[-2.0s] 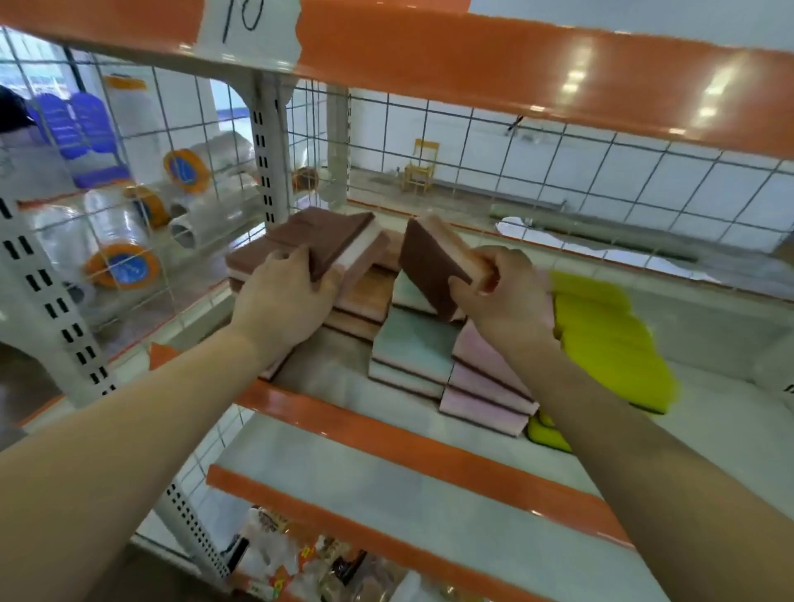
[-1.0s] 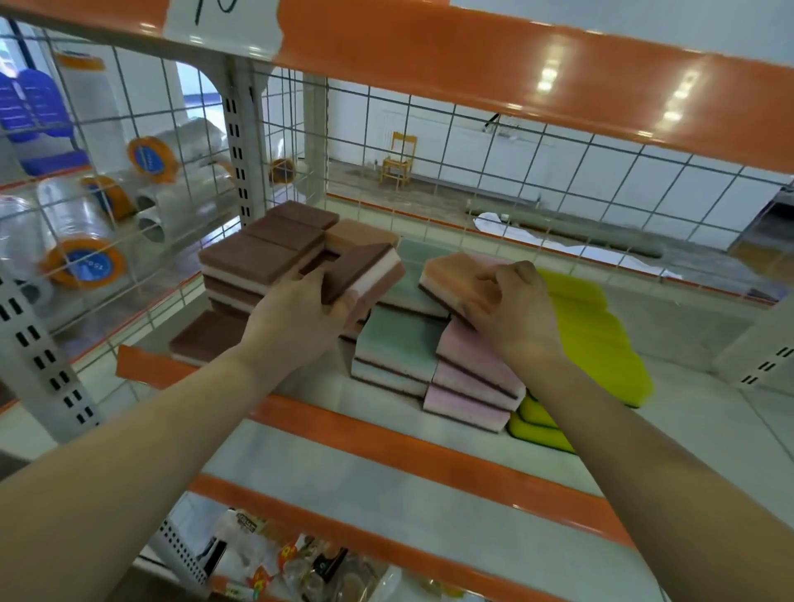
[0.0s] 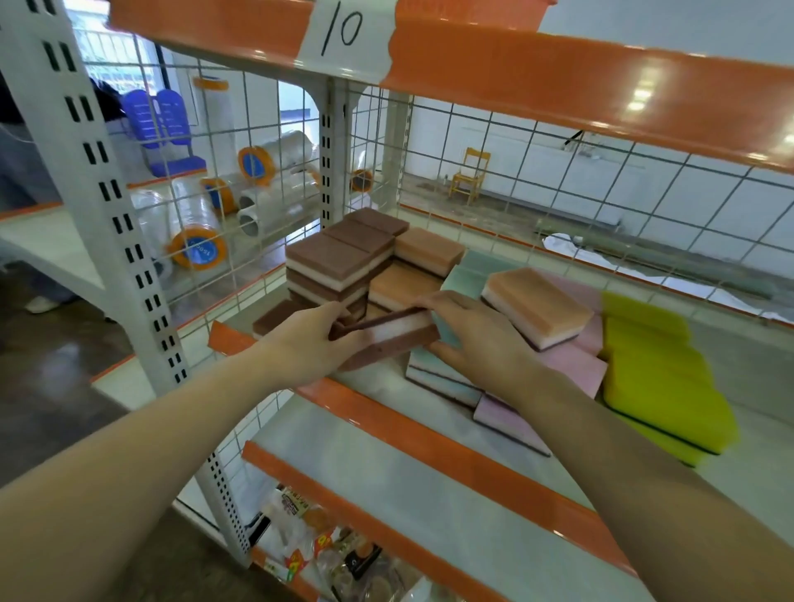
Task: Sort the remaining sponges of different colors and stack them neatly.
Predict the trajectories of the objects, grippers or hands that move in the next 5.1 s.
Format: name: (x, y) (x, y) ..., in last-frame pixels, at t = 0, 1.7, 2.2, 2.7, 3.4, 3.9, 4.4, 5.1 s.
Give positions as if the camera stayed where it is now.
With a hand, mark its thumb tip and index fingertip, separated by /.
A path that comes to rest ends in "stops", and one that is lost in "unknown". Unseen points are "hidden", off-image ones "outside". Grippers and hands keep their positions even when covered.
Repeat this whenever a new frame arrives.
brown sponge: (387, 335) (249, 277) (256, 282) (262, 287) (261, 285) (262, 283) (253, 279) (257, 267)
orange sponge: (536, 307) (536, 307) (536, 307) (536, 307) (536, 307) (536, 307) (536, 307) (517, 292)
left hand: (372, 327)/(359, 331) (272, 313)/(287, 263) unknown
right hand: (426, 338)/(411, 294) (337, 243)/(348, 230) (331, 257)/(343, 254) (334, 261)/(345, 256) (333, 264)/(346, 254) (334, 263)/(346, 254) (350, 262)/(361, 241) (499, 308)/(526, 269)

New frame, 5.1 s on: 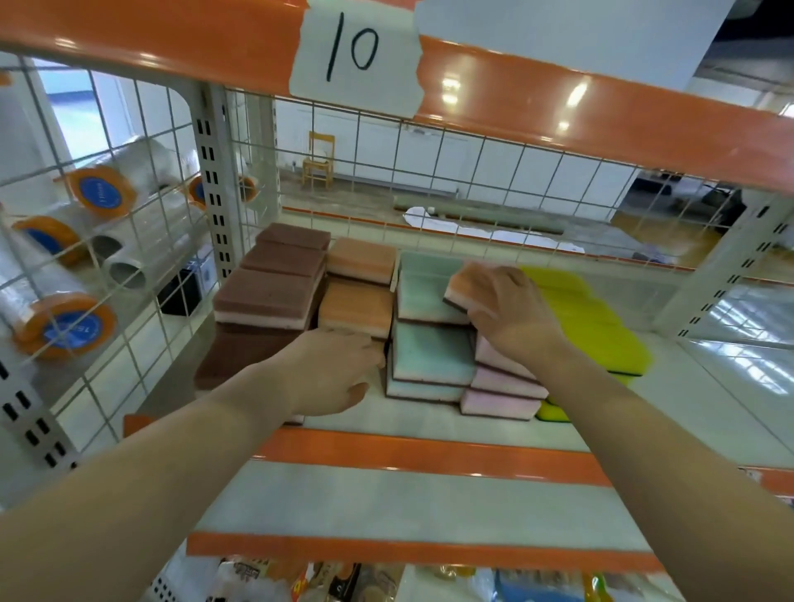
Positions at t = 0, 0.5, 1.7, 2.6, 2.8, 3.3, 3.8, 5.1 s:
orange sponge: (475, 288) (476, 288) (369, 249) (349, 281) (351, 281) (351, 280) (360, 280) hidden
left hand: (381, 374)/(394, 352) (339, 353)/(334, 351) (319, 308)/(309, 257) (319, 319)/(307, 265) (319, 321)/(308, 268) (318, 309)/(317, 269) (341, 329)/(359, 307) (764, 465)/(727, 433)
right hand: (471, 309)/(480, 266) (473, 307)/(494, 273) (368, 273)/(375, 217) (350, 303)/(352, 260) (353, 298)/(355, 259) (351, 303)/(355, 260) (387, 307)/(383, 274) outside

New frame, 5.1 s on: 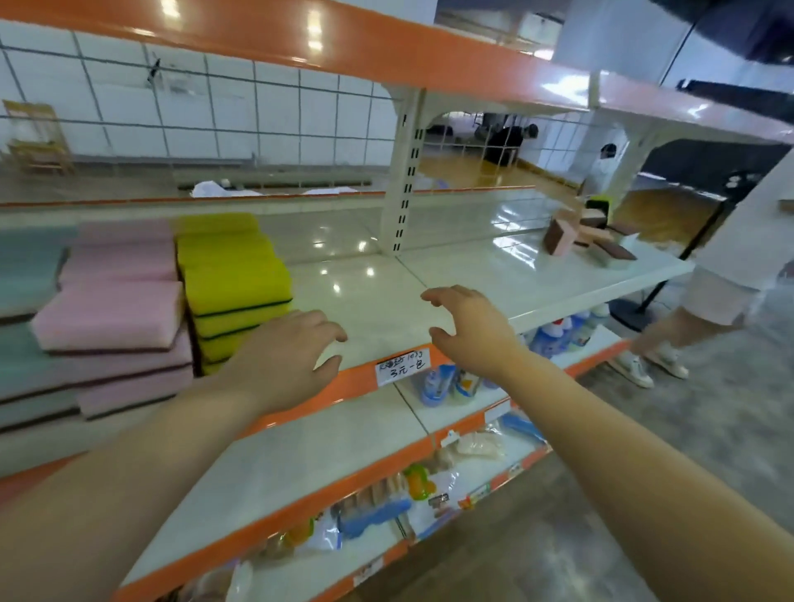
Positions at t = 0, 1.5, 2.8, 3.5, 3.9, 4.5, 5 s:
mint green sponge with brown pad: (613, 253) (613, 253) (613, 253) (618, 255) (634, 241) (628, 228) (622, 228)
left hand: (350, 350)/(354, 329) (559, 273)/(562, 266) (638, 255)/(622, 242) (637, 263)/(607, 238) (653, 249)/(620, 225) (649, 236)/(614, 209) (642, 236)/(610, 207)
right hand: (430, 323)/(420, 287) (626, 289)/(621, 274) (693, 263)/(681, 255) (676, 243)/(668, 235) (662, 238)/(653, 230) (635, 239)/(628, 226) (630, 239)/(623, 227)

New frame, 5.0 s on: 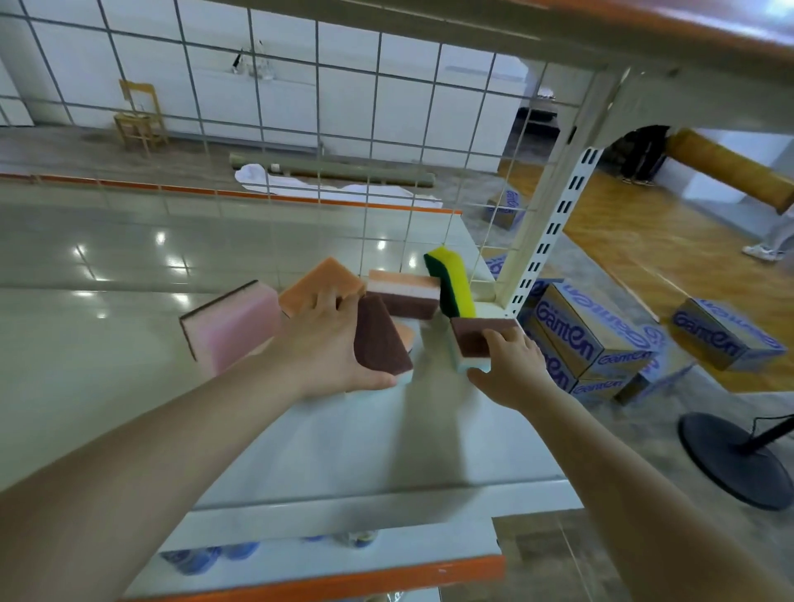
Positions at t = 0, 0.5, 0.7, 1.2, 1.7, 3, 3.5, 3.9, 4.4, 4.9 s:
mint green sponge with brown pad: (377, 340) (365, 341) (357, 343) (339, 358) (279, 391) outside outside outside outside hidden
mint green sponge with brown pad: (481, 340) (445, 363) (443, 364) (432, 375) (393, 389) outside outside outside outside outside
left hand: (400, 378)/(367, 282) (388, 379)/(352, 284) (380, 382)/(347, 287) (363, 399)/(328, 307) (302, 432)/(256, 340) outside outside outside unknown
right hand: (464, 364)/(480, 328) (432, 372)/(448, 344) (425, 385)/(449, 344) (419, 403)/(441, 343) (371, 428)/(396, 360) outside outside outside outside unknown

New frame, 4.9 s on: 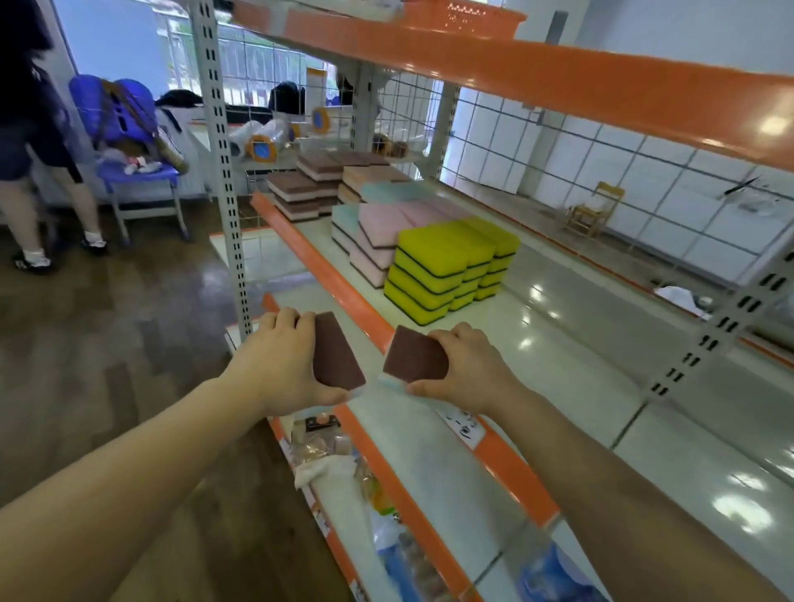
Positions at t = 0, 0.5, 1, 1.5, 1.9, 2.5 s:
mint green sponge with brown pad: (334, 355) (251, 299) (249, 251) (294, 193) (295, 198) (261, 199)
mint green sponge with brown pad: (414, 357) (317, 300) (308, 248) (334, 183) (333, 190) (297, 191)
left hand: (358, 391)/(321, 314) (266, 327)/(244, 263) (260, 275)/(244, 220) (303, 216)/(288, 157) (301, 220)/(299, 171) (261, 221)/(270, 170)
right hand: (401, 385)/(424, 333) (305, 323)/(339, 281) (301, 267)/(327, 230) (320, 183)/(345, 175) (322, 192)/(347, 180) (288, 192)/(322, 183)

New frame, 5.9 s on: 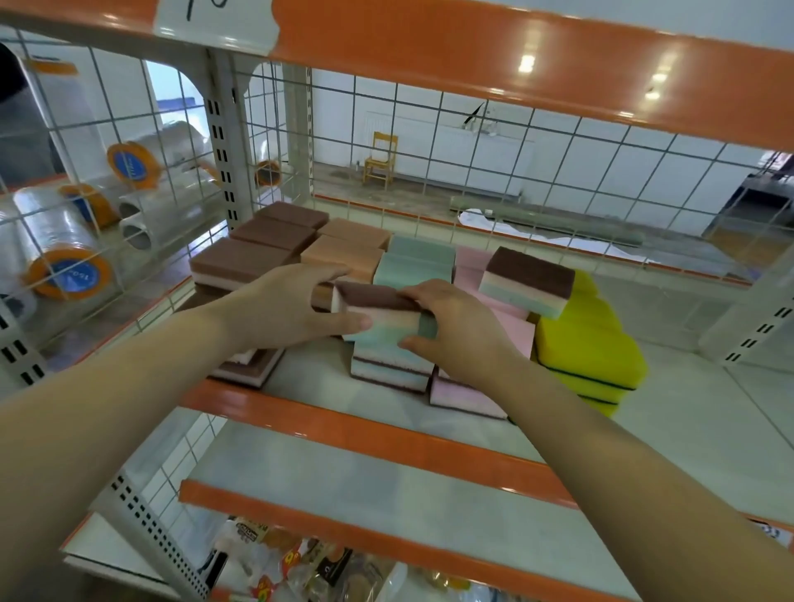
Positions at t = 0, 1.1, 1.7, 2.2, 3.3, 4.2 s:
mint green sponge with brown pad: (378, 313) (388, 273) (391, 306) (398, 323) (413, 319) (413, 331)
pink sponge: (511, 335) (511, 335) (468, 337) (467, 336) (482, 336) (489, 340)
left hand: (386, 322)/(358, 266) (373, 320)/(352, 235) (384, 332)/(380, 261) (384, 348)/(398, 283) (421, 324)/(437, 273) (462, 292)/(465, 267)
right hand: (394, 332)/(391, 280) (399, 306)/(404, 287) (462, 338)/(455, 303) (461, 342)/(452, 306) (481, 324)/(481, 298) (528, 297)/(542, 257)

